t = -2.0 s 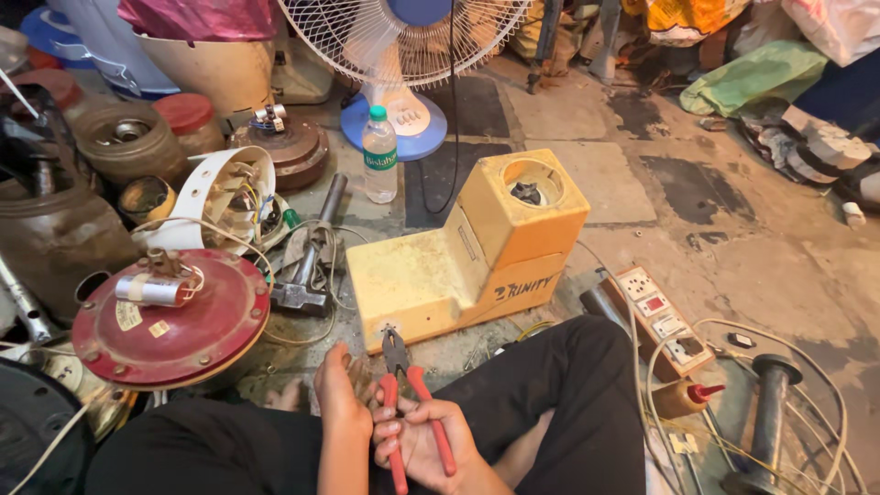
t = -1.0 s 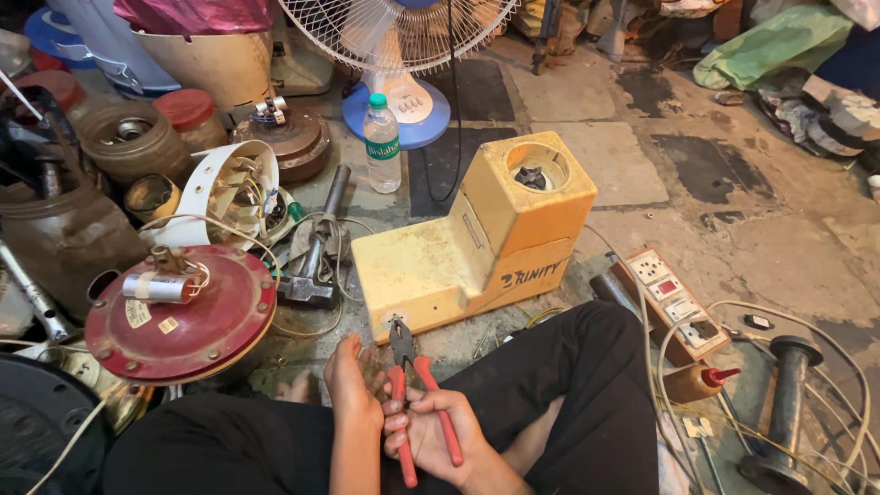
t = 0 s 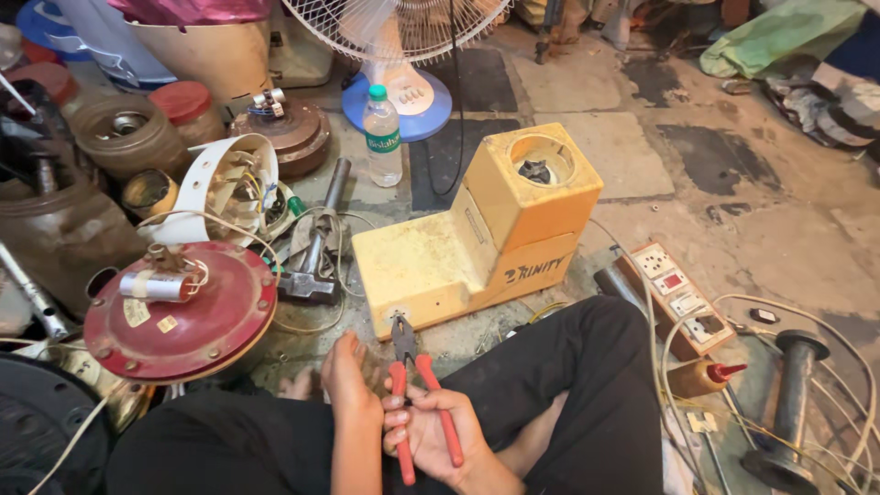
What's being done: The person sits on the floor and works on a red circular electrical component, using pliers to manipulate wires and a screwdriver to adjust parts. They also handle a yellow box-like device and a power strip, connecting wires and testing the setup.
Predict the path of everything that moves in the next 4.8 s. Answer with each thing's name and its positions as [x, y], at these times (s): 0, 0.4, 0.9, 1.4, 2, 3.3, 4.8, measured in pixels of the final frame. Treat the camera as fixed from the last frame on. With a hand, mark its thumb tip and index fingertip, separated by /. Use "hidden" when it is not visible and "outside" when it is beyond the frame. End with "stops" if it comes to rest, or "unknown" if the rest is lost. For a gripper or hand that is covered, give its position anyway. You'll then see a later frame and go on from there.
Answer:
red-handled pliers: [414, 378] [422, 379] [450, 406] [399, 380] stops
yellow screwdriver: hidden hidden hidden hidden hidden [674, 266] [552, 179]
white power cord: [664, 357] [664, 357] [664, 357] [664, 357] [669, 334] [651, 347] [651, 347]
left hand: [346, 335]/[349, 333] [346, 333]/[347, 329] [338, 332]/[339, 326] [385, 343]/[362, 332] [387, 343]/[368, 332] [492, 287]/[468, 238] [492, 132]/[504, 137]
right hand: [423, 399]/[393, 383] [412, 405]/[409, 391] [445, 389]/[440, 390] [753, 380]/[746, 375] [712, 314]/[726, 304] [681, 270]/[685, 259] [578, 189]/[557, 180]

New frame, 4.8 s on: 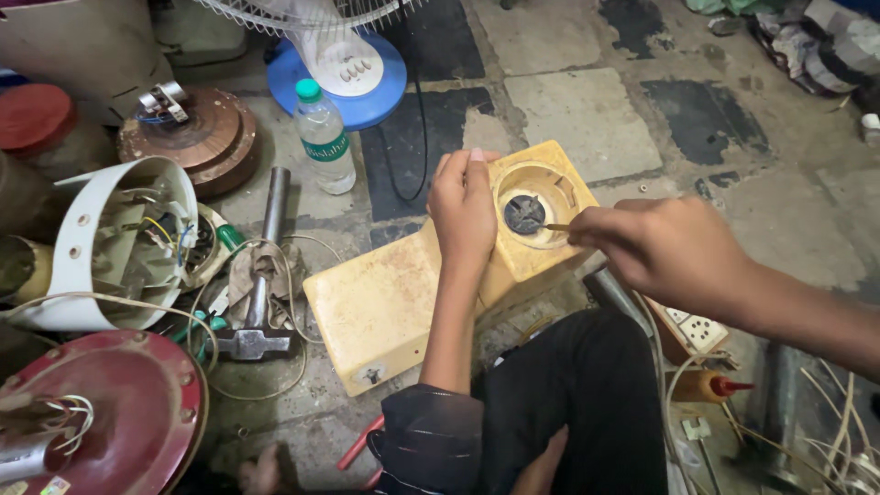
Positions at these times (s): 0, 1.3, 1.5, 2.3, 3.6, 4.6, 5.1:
yellow screwdriver: [564, 228] [558, 233] [561, 233] [549, 223] [573, 394] [469, 393] [469, 393]
left hand: [473, 154]/[490, 156] [471, 155]/[485, 157] [471, 152]/[485, 156] [474, 143]/[490, 149] [461, 136]/[471, 142] [398, 463]/[362, 417] [397, 456]/[372, 426]
right hand: [601, 245]/[571, 229] [560, 239]/[531, 229] [567, 242]/[547, 228] [552, 245]/[536, 216] [584, 410]/[584, 370] [561, 419]/[553, 377] outside

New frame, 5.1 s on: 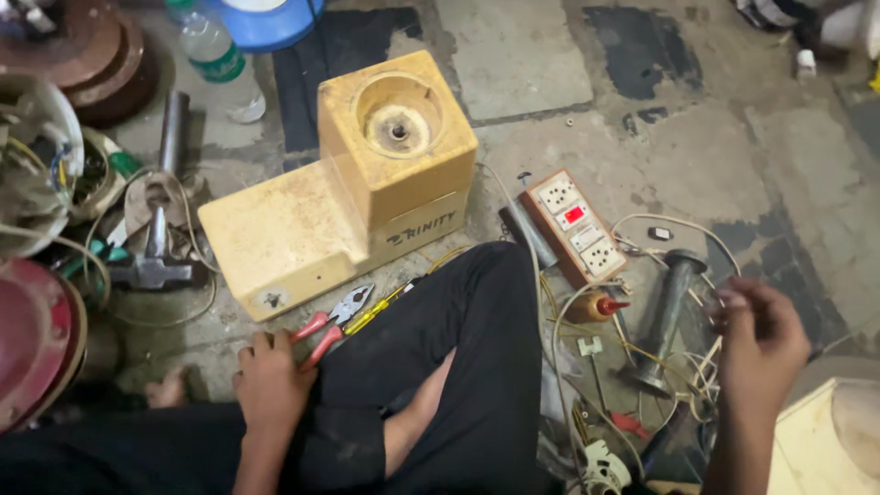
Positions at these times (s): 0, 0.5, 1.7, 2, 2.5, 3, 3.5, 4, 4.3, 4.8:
red-handled pliers: [327, 326] [327, 326] [327, 326] [327, 326] [327, 326] [328, 400] [332, 384] [320, 379] [284, 380] [289, 375]
white power cord: [555, 334] [552, 316] [561, 296] [565, 307] stops
left hand: [309, 366]/[285, 341] [311, 369]/[280, 340] [306, 350]/[275, 331] [292, 323]/[304, 322] [332, 369]/[304, 337] [322, 449]/[300, 452] [221, 293]/[213, 283] [238, 297]/[221, 290] [236, 294]/[221, 287] [241, 289]/[225, 284]
right hand: [740, 301]/[735, 288] [628, 287]/[630, 269] [621, 263]/[639, 249] [647, 296]/[640, 281] [345, 372]/[340, 371] [304, 409]/[301, 403] [319, 405]/[310, 388] [289, 398]/[299, 390] [275, 385]/[271, 391] [284, 381]/[279, 386]

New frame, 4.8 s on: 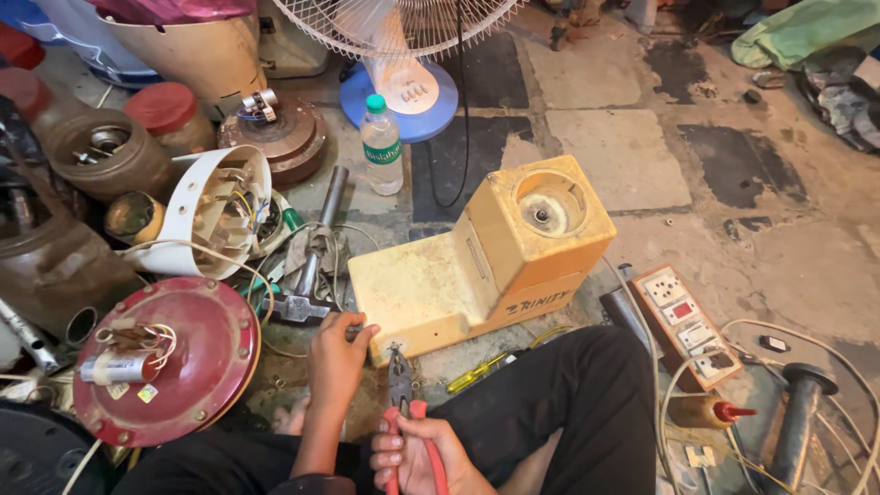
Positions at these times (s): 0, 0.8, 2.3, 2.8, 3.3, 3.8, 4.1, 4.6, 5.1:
red-handled pliers: [406, 417] [408, 417] [424, 411] [416, 412] [416, 411] [418, 417] [416, 410] [426, 399] [425, 404]
left hand: [375, 327]/[361, 320] [373, 319]/[357, 311] [378, 314]/[361, 310] [377, 316]/[364, 312] [378, 316]/[361, 309] [404, 487]/outside [404, 449]/[473, 469] [465, 465]/[480, 464] [470, 467]/[474, 475]
right hand: [404, 421]/[398, 425] [406, 420]/[396, 423] [420, 426]/[389, 418] [411, 410]/[398, 409] [425, 402]/[404, 402] [414, 397]/[397, 415] [407, 396]/[394, 411] [408, 449]/[442, 405] [416, 424]/[418, 413]

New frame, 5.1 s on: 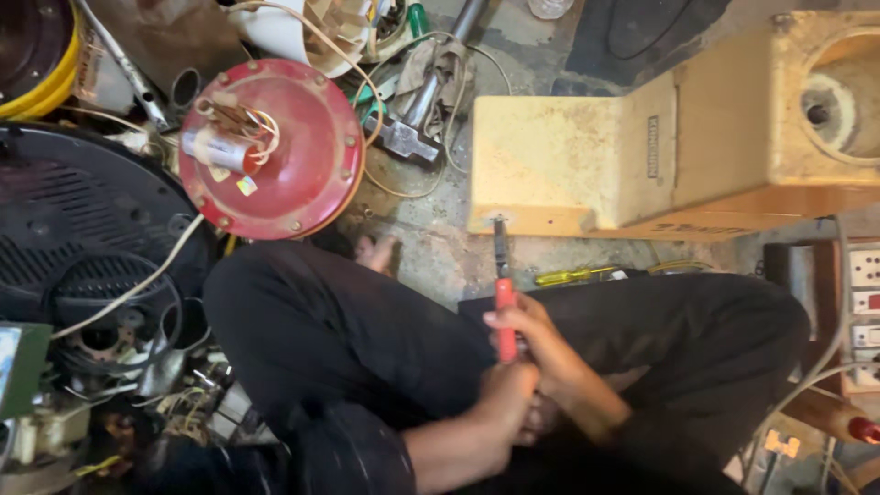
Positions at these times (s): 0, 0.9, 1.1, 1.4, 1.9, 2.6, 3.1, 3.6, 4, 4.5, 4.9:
red-handled pliers: [505, 296] [509, 307] [516, 321] [508, 342] [517, 313] [494, 312] [497, 311] [497, 311] [498, 308] [495, 299] [507, 307]
left hand: [534, 376]/[535, 384] [551, 418]/[553, 392] [556, 435]/[557, 377] [542, 452]/[552, 422] [521, 389]/[534, 391] [483, 386]/[494, 406] [485, 385]/[498, 406] [495, 361]/[540, 421] [504, 354]/[562, 381] [524, 370]/[541, 389] [538, 386]/[547, 400]
right hand: [496, 319]/[497, 304] [491, 346]/[494, 320] [502, 358]/[500, 339] [500, 378]/[494, 356] [511, 357]/[494, 319] [504, 346]/[472, 309] [504, 345]/[473, 309] [492, 311]/[473, 312] [491, 308]/[470, 316] [460, 343]/[515, 302] [479, 336]/[505, 309]

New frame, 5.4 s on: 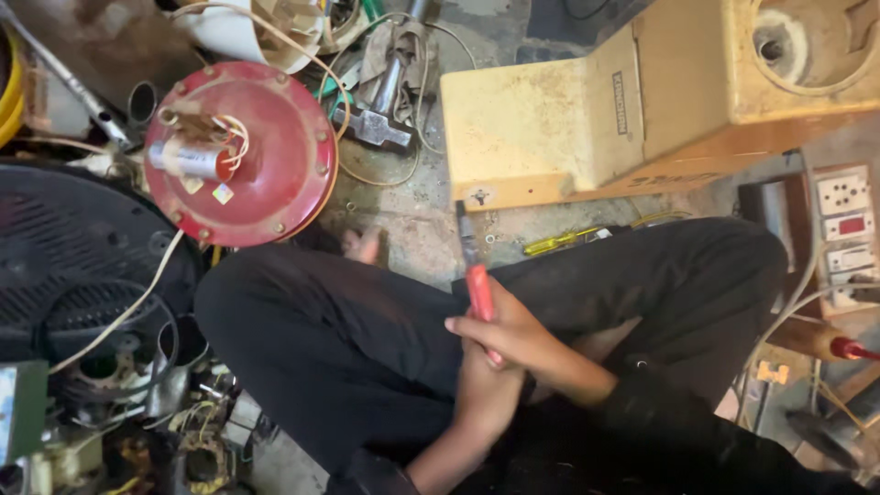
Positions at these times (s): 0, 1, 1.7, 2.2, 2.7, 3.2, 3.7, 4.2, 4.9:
red-handled pliers: [477, 282] [499, 282] [499, 284] [500, 272] [504, 277] [481, 282] [513, 302] [501, 293] [502, 288]
left hand: [516, 348]/[492, 308] [552, 388]/[490, 340] [497, 315]/[564, 366] [529, 343]/[543, 357] [528, 347]/[542, 351] [525, 364]/[518, 355] [566, 425]/[565, 352] [501, 387]/[507, 354] [505, 385]/[504, 360]
right hand: [457, 322]/[462, 291] [504, 319]/[472, 285] [496, 290]/[478, 293] [478, 318]/[507, 284] [483, 314]/[506, 292] [469, 312]/[463, 290] [515, 337]/[508, 309] [508, 328]/[482, 292] [507, 324]/[476, 294]

